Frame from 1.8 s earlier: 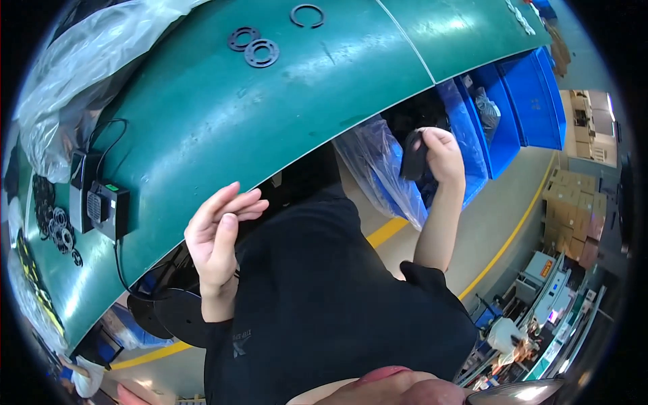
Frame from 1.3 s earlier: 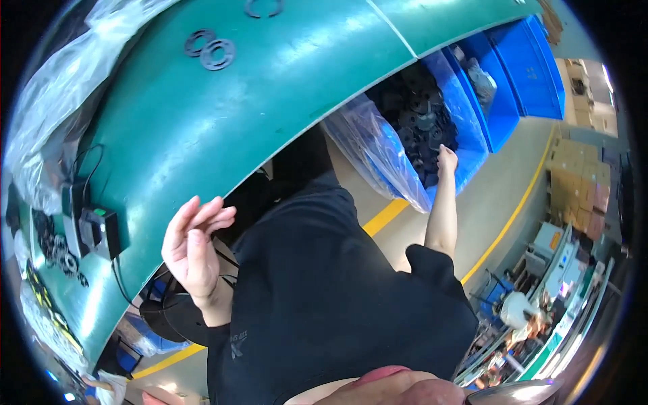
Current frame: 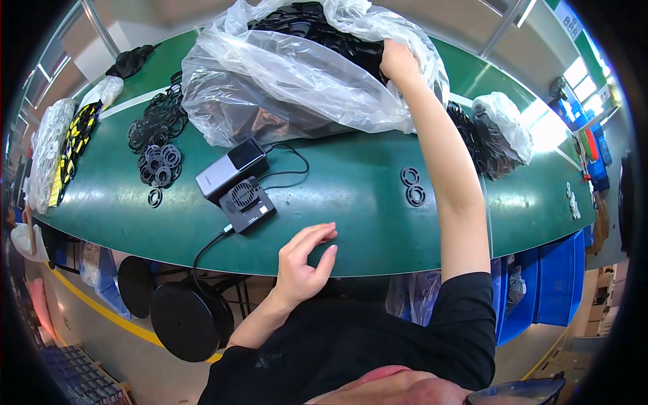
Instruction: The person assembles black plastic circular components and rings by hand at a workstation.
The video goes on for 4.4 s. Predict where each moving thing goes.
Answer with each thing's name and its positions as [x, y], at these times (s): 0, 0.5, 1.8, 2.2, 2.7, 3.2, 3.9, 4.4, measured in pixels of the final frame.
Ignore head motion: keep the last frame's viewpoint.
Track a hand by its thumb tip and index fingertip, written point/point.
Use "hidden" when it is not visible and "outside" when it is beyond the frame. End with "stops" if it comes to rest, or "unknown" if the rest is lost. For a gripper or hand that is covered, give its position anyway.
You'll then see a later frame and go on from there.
black plastic plate with round hole: hidden hidden [370, 223] [353, 236] [365, 238] [370, 245] [365, 246] [363, 245]
flat slotted ring: [415, 195] [415, 195] [415, 195] [414, 193] [397, 229] [369, 227] [362, 232] [361, 231]
thin black C-shaped ring: [446, 182] [446, 182] [446, 182] [446, 182] [446, 182] [446, 182] [448, 197] [437, 201]
left hand: [330, 246]/[333, 226] [333, 245]/[335, 228] [371, 247]/[365, 217] [339, 220]/[337, 202] [353, 223]/[363, 209] [362, 236]/[368, 217] [353, 235]/[358, 217] [352, 232]/[356, 216]
right hand: [388, 58]/[389, 53] [386, 66]/[379, 54] [372, 247]/[376, 232] [423, 194]/[430, 185] [402, 223]/[401, 213] [375, 224]/[380, 211] [442, 202]/[449, 194] [442, 212]/[447, 190]

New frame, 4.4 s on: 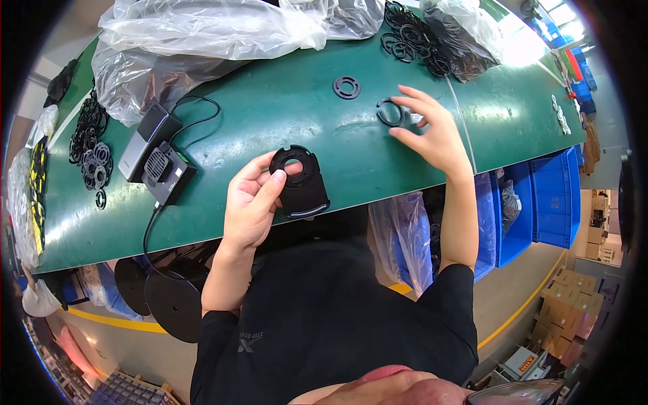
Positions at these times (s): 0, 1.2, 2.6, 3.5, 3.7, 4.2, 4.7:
black plastic plate with round hole: [300, 183] [307, 174] [310, 187] [319, 193] [323, 198] [310, 204] [309, 180]
flat slotted ring: [294, 167] [303, 158] [311, 172] hidden hidden hidden [307, 165]
thin black C-shaped ring: [390, 112] [331, 161] [307, 169] hidden hidden hidden [301, 165]
left hand: [280, 172]/[284, 151] [291, 163]/[300, 144] [301, 178]/[312, 162] [305, 179]/[316, 173] [308, 179]/[317, 187] [296, 179]/[307, 180] [297, 179]/[302, 158]
right hand: [399, 126]/[400, 98] [333, 174]/[344, 125] [319, 178]/[318, 139] [314, 159]/[314, 159] [317, 163]/[316, 160] [306, 171]/[300, 168] [323, 188]/[319, 144]

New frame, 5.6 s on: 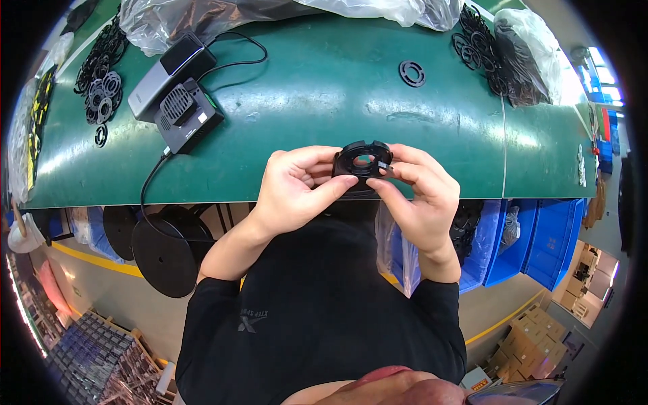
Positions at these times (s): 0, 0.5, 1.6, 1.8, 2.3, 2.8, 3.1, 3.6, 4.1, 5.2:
black plastic plate with round hole: [361, 169] [354, 163] [350, 163] [349, 160] [351, 158] [352, 181] [352, 187] [353, 190] [349, 194] [365, 190]
flat slotted ring: [363, 161] [356, 151] [351, 153] [351, 150] [352, 145] hidden hidden hidden hidden hidden
thin black C-shaped ring: [363, 159] [356, 149] [352, 151] [351, 148] [352, 143] hidden hidden hidden hidden hidden
left hand: [351, 180]/[356, 155] [347, 171]/[351, 144] [342, 171]/[345, 144] [341, 169]/[343, 140] [343, 166]/[347, 136] [350, 167]/[357, 141] [349, 170]/[354, 151] [351, 170]/[356, 157] [346, 167]/[350, 156] [360, 197]/[367, 172]
right hand: [374, 178]/[387, 164] [368, 167]/[393, 124] [362, 170]/[373, 163] [358, 170]/[372, 158] [369, 158]/[373, 130] [368, 163]/[370, 149] [363, 172]/[365, 158] [366, 168]/[365, 160] [357, 169]/[358, 164] [383, 189]/[395, 168]

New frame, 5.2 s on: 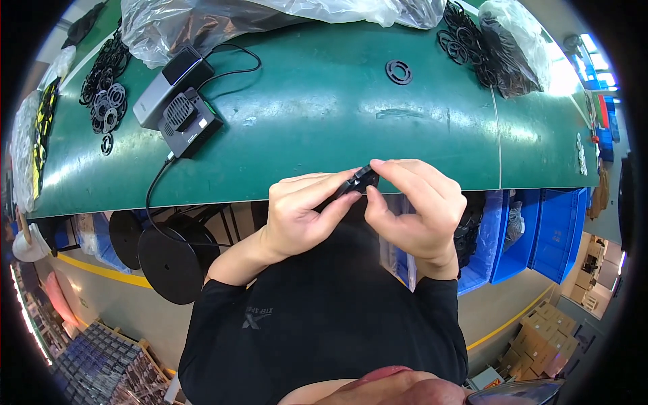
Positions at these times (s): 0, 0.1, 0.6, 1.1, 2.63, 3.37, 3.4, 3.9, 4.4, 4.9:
black plastic plate with round hole: [356, 183] [355, 185] [361, 200] [355, 196] [345, 205] [348, 202] [348, 202] [362, 196] [357, 185] [365, 196]
left hand: [353, 192]/[357, 167] [352, 193]/[353, 167] [345, 198]/[352, 181] [344, 185]/[354, 171] [339, 186]/[345, 176] [340, 183]/[344, 174] [342, 181]/[346, 173] [346, 189]/[353, 164] [347, 192]/[353, 166] [348, 195]/[358, 174]
right hand: [373, 182]/[381, 159] [368, 184]/[382, 159] [372, 187]/[369, 176] [362, 186]/[362, 175] [351, 189]/[349, 181] [355, 184]/[355, 177] [356, 183]/[356, 177] [366, 173]/[362, 171] [360, 178]/[363, 140] [380, 169]/[376, 151]

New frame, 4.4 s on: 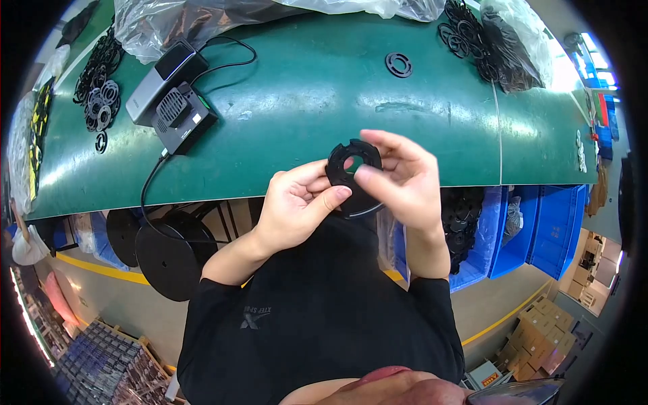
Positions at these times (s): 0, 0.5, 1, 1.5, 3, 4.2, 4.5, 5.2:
black plastic plate with round hole: [355, 180] [364, 191] [405, 231] hidden hidden hidden hidden hidden
black plastic plate with round hole: hidden hidden hidden hidden outside [327, 138] [332, 140] [325, 152]
flat slotted ring: [399, 65] [399, 65] [399, 65] [399, 65] [399, 65] [388, 76] [328, 124] [322, 132]
left hand: [345, 188]/[352, 161] [346, 191]/[357, 169] [357, 213]/[367, 182] [322, 190]/[336, 162] [320, 153]/[326, 128] [303, 126]/[320, 111] [305, 121]/[333, 112] [309, 140]/[317, 119]
right hand: [359, 173]/[361, 134] [380, 164]/[375, 145] [421, 201]/[412, 202] [449, 238]/[451, 241] outside [392, 87]/[396, 79] [347, 146]/[345, 130] [421, 56]/[425, 49]

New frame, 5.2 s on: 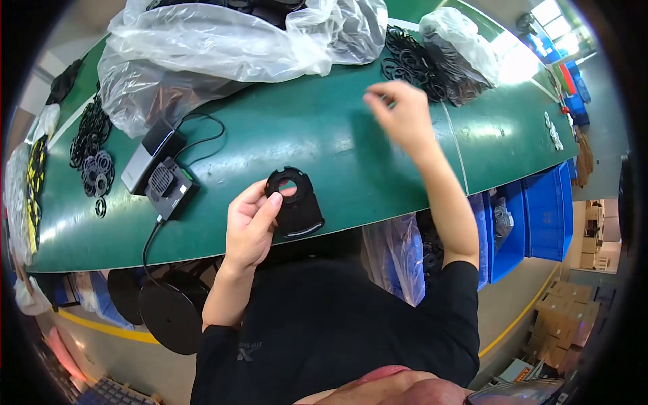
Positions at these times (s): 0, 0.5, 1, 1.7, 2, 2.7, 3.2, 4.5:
right hand: [369, 98]/[372, 90] [411, 55]/[414, 55] [422, 57]/[424, 53] [429, 63]/[426, 64] [428, 59]/[427, 60] [441, 68]/[441, 67] [436, 60]/[438, 57] [377, 151]/[376, 144]

